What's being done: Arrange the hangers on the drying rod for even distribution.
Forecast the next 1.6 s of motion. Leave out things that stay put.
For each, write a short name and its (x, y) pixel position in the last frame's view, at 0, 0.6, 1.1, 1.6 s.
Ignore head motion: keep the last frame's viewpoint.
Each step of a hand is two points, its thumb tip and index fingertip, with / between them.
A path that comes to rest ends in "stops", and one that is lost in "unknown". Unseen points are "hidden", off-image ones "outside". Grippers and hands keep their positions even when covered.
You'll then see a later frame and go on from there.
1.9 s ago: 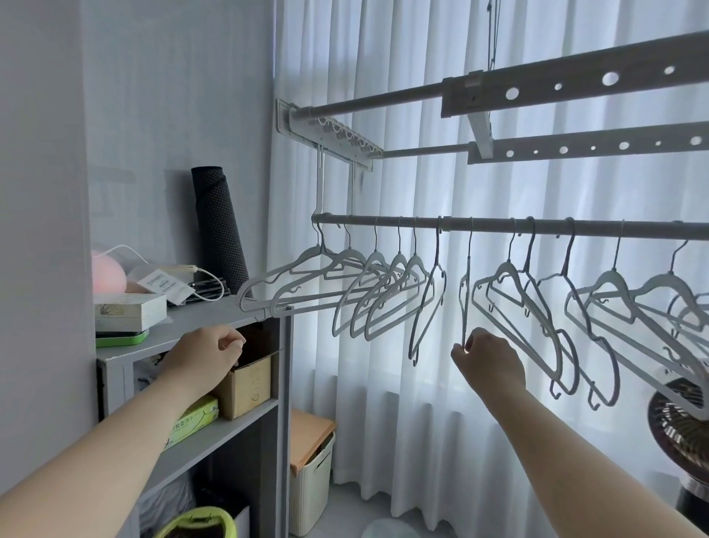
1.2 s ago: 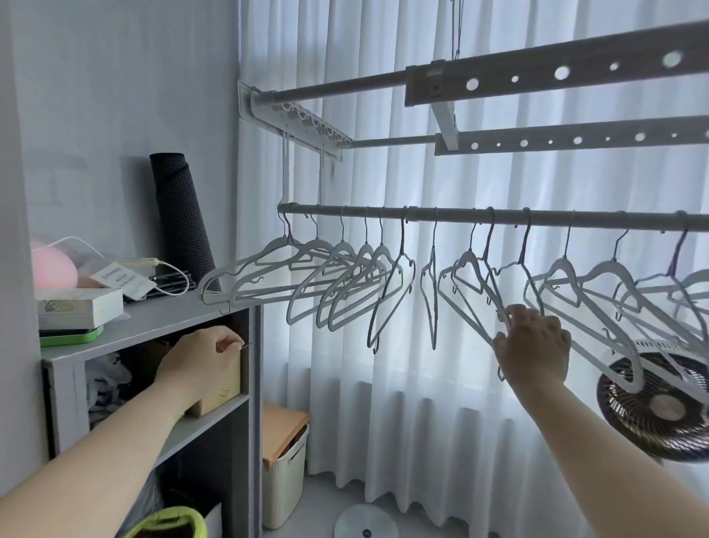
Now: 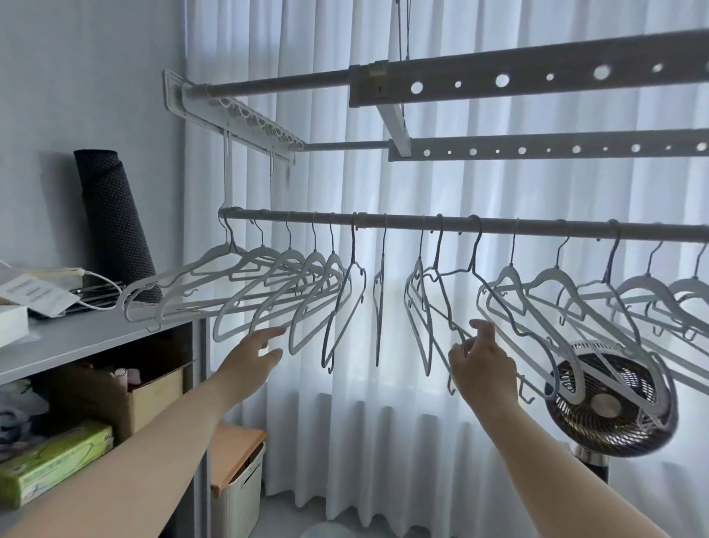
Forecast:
left hand: (279, 346)/(289, 323) (300, 362)/(320, 341) (314, 364)/(325, 335) (303, 365)/(314, 333)
right hand: (462, 346)/(470, 323) (450, 352)/(447, 328) (440, 351)/(440, 327) (439, 353)/(441, 326)

